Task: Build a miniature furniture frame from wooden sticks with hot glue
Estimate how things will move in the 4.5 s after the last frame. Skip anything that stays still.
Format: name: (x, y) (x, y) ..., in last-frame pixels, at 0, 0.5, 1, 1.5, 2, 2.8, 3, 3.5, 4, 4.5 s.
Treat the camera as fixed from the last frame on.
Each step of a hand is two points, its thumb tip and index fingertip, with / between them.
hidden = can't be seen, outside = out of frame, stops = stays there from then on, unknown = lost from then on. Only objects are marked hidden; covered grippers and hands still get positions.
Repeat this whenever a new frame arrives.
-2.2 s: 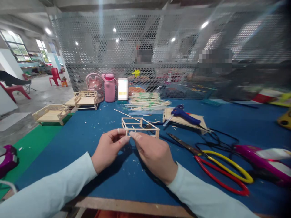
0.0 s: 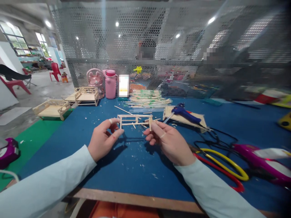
wooden stick furniture frame: (135, 121) (135, 121) (132, 122) (131, 122) (134, 122) (132, 121) (130, 122) (133, 127) stops
left hand: (122, 130)/(121, 122) (122, 128)/(119, 118) (117, 125)/(117, 119) (117, 124)/(116, 120) (120, 126)/(118, 122) (130, 122)/(131, 113) (132, 133)/(138, 132) (130, 146)/(136, 144) stops
right hand: (148, 122)/(146, 129) (143, 128)/(142, 124) (139, 132)/(136, 127) (138, 132)/(136, 128) (140, 131)/(139, 127) (141, 119)/(141, 117) (138, 121)/(137, 123) (136, 136)/(131, 121) (137, 136)/(137, 111) (137, 135)/(137, 111)

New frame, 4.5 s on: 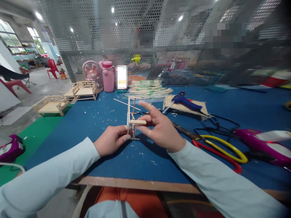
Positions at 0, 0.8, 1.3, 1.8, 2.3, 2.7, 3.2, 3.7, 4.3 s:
left hand: (130, 136)/(135, 136) (137, 130)/(135, 113) (137, 129)/(141, 125) (134, 126)/(139, 124) (134, 126)/(138, 122) (135, 126)/(135, 119) (133, 125)/(136, 120) (134, 124)/(134, 119) (133, 122)/(132, 117)
right hand: (136, 126)/(135, 102) (137, 129)/(136, 117) (139, 129)/(136, 116) (137, 130)/(136, 117) (141, 127)/(145, 123) (142, 126)/(141, 117) (141, 127)/(141, 116) (139, 129)/(140, 116) (133, 127)/(135, 116)

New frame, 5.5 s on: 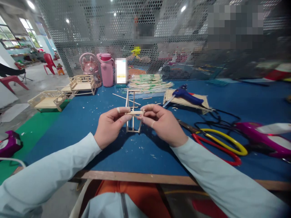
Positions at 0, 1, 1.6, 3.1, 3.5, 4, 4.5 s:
wooden stick furniture frame: (133, 112) (126, 108) (123, 114) (137, 131) (135, 119) (119, 143) (120, 145)
short wooden stick: hidden (144, 127) (137, 129) (140, 100) (138, 93) hidden hidden
left hand: (131, 116)/(131, 111) (127, 106)/(127, 99) (141, 108)/(149, 107) (131, 101)/(141, 95) (137, 99)/(139, 86) (141, 111)/(139, 115) (137, 125)/(136, 126)
right hand: (138, 118)/(140, 111) (143, 128)/(141, 124) (143, 127)/(141, 128) (144, 101)/(142, 100) (142, 92)/(141, 93) (139, 112)/(136, 104) (136, 126)/(132, 125)

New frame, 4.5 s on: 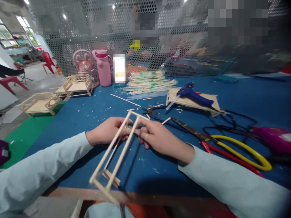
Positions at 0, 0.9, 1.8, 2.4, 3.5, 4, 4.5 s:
wooden stick furniture frame: (117, 154) (108, 159) (109, 160) (113, 158) stops
blue hot glue gun: (193, 97) (193, 97) (193, 97) (193, 97) (194, 88) (213, 90) (195, 104)
short wooden stick: hidden (135, 130) (132, 134) (134, 135) (135, 137) (134, 135) (134, 134)
left hand: (136, 131)/(135, 132) (128, 130)/(129, 132) (129, 132)/(128, 134) (130, 131)/(131, 133) (129, 132)/(130, 134) (130, 135)/(131, 130) (126, 132)/(123, 127)
right hand: (134, 132)/(131, 130) (139, 135)/(133, 132) (135, 134)/(132, 140) (172, 107)/(176, 112) (186, 93)/(191, 96) (213, 92)/(202, 110) unknown

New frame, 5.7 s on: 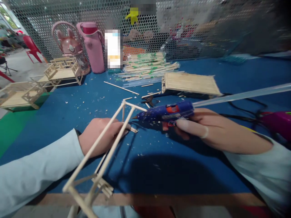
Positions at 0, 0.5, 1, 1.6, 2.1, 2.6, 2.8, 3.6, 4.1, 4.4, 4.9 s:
wooden stick furniture frame: (104, 154) (100, 156) (89, 152) (95, 154) (96, 155) (103, 154) (105, 155) (105, 156) (101, 154) stops
blue hot glue gun: (169, 114) (160, 117) (159, 116) (165, 119) (172, 118) (186, 82) (188, 74) (196, 76) stops
left hand: (125, 132)/(126, 129) (126, 131)/(121, 132) (125, 134)/(124, 132) (126, 133)/(123, 134) (127, 133)/(125, 134) (128, 133)/(124, 134) (128, 132)/(126, 132) (127, 132)/(124, 133) (125, 130)/(119, 125) (126, 128)/(125, 109) (126, 129)/(124, 101)
right hand: (170, 119)/(173, 134) (164, 125)/(163, 136) (160, 124)/(171, 140) (169, 126)/(173, 139) (178, 125)/(175, 138) unknown

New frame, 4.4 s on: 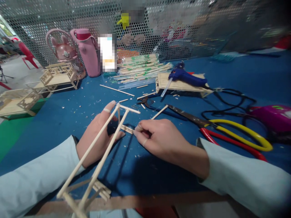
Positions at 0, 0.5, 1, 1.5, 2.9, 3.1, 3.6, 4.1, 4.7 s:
wooden stick furniture frame: (98, 157) (97, 158) (98, 158) (98, 158) (99, 156) (108, 153) (119, 144) (115, 146) (111, 147)
left hand: (123, 130)/(121, 111) (122, 131)/(119, 103) (122, 130)/(118, 105) (119, 125)/(119, 105) (120, 125)/(125, 113) (122, 126)/(124, 107) (124, 126)/(129, 114) (123, 126)/(127, 111) (121, 126)/(122, 103)
right hand: (139, 131)/(141, 138) (138, 131)/(138, 138) (135, 133)/(133, 129) (135, 129)/(133, 135) (134, 132)/(133, 134) (137, 136)/(136, 133) (138, 131)/(141, 142) (137, 134)/(140, 140) (138, 130)/(137, 138)

